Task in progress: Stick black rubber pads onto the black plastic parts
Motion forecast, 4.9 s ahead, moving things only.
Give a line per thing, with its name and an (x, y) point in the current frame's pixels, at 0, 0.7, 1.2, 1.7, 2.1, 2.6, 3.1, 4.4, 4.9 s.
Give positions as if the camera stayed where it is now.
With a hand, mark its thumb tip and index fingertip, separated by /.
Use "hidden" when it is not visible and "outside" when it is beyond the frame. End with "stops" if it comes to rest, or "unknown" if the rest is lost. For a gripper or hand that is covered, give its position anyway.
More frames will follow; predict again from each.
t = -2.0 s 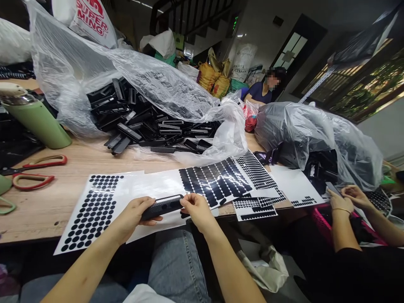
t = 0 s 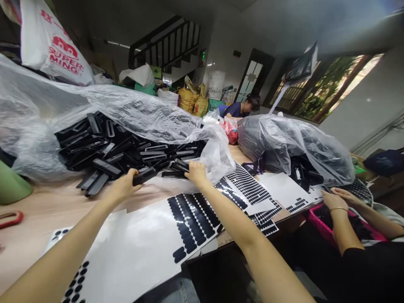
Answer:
black plastic part: (145, 176) (3, 277) (93, 271) (139, 250) (155, 249) (159, 247) (159, 256) (158, 268) hidden
black plastic part: (181, 167) (126, 203) stops
left hand: (144, 183)/(139, 173) (6, 297)/(12, 262) (100, 279)/(112, 246) (144, 258)/(148, 234) (156, 261)/(157, 239) (159, 259)/(159, 238) (155, 269)/(160, 243) (156, 282)/(163, 252) unknown
right hand: (186, 172)/(188, 165) (83, 271)/(83, 278) (111, 254)/(109, 261) (150, 243)/(148, 247) (183, 251)/(189, 247) (185, 252)/(184, 250) (180, 244)/(184, 245) (179, 251)/(183, 254) (150, 255)/(159, 244)

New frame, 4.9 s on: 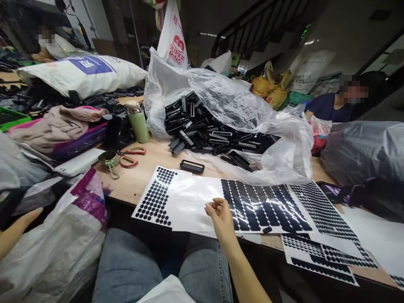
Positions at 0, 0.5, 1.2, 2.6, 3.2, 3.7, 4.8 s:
black plastic part: (192, 167) (184, 176) (170, 195) (199, 207) (198, 214) (200, 217) hidden
right hand: (209, 204)/(214, 202) (170, 190)/(171, 191) (179, 188)/(179, 192) (229, 226)/(226, 229) (208, 214)/(208, 219) (210, 218)/(210, 222) (193, 215)/(201, 208)

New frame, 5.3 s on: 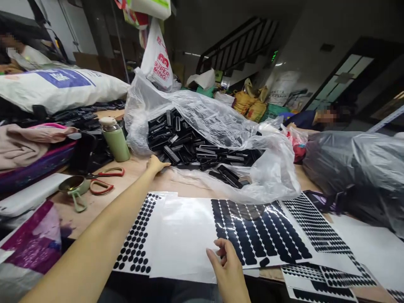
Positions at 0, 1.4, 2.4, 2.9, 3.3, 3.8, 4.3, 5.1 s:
black plastic part: (162, 159) (145, 238) (190, 236) (187, 235) (186, 243) (187, 247) (188, 249) (164, 166)
white sheet of oblong black rubber pads: (222, 236) (222, 236) (222, 236) (222, 239) (219, 247) stops
left hand: (172, 163)/(161, 156) (155, 222)/(159, 232) (192, 233)/(194, 237) (188, 227)/(190, 235) (192, 231)/(194, 242) (196, 233)/(198, 247) (197, 233)/(198, 250) (171, 176)/(161, 169)
right hand: (213, 246)/(215, 244) (159, 229)/(162, 236) (219, 206)/(222, 205) (221, 207)/(219, 210) (197, 241)/(197, 248) (196, 246)/(194, 254) (195, 247)/(193, 256) (179, 236)/(182, 233)

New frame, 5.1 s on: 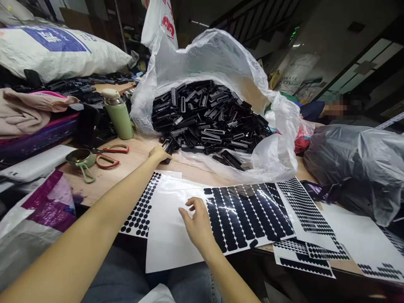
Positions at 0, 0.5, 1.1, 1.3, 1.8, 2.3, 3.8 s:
black plastic part: (167, 146) (149, 142) (159, 171) (163, 175) (170, 181) (170, 182) hidden
black plastic part: (169, 153) (149, 155) (159, 199) (163, 204) (169, 207) (173, 205) (180, 213)
left hand: (173, 157)/(164, 150) (153, 150)/(153, 149) (164, 188)/(174, 179) (168, 191)/(178, 181) (171, 192)/(183, 182) (172, 196)/(184, 185) unknown
right hand: (184, 209)/(186, 207) (153, 195)/(150, 196) (177, 192)/(175, 198) (180, 195)/(178, 201) (185, 199)/(183, 204) (197, 191)/(200, 190) (203, 205)/(206, 209)

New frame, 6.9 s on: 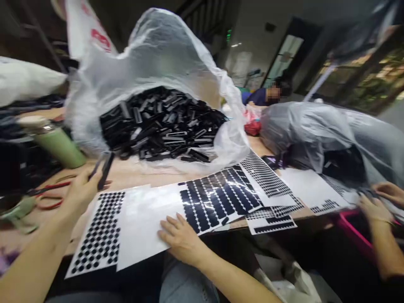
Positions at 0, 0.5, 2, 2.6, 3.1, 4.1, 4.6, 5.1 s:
black plastic part: hidden (101, 203) (157, 221) (159, 219) (160, 217) (159, 217) (152, 222) hidden
white sheet of oblong black rubber pads: (188, 210) (192, 202) stops
right hand: (165, 244)/(156, 231) (127, 227)/(127, 225) (186, 179)/(190, 178) (185, 179)/(188, 178) (178, 208)/(182, 214) (179, 210)/(180, 215) (176, 211)/(181, 210) (172, 219)/(175, 222)

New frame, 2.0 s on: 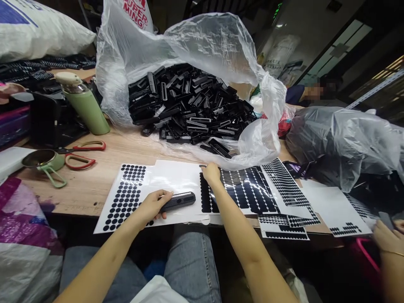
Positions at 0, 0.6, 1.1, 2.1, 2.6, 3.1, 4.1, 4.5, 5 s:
black plastic part: hidden hidden hidden hidden hidden hidden (119, 167) (135, 184) (158, 188)
left hand: (174, 193)/(173, 197) (176, 203)/(174, 192) (177, 204)/(174, 192) (177, 204)/(173, 193) (166, 205)/(164, 194) unknown
right hand: (204, 167)/(208, 166) (203, 166)/(205, 165) (198, 194)/(200, 201) (197, 196)/(198, 201) (195, 196)/(200, 196) (193, 204)/(193, 206) (138, 193)/(138, 189) (152, 183)/(150, 187) (171, 184)/(169, 188)

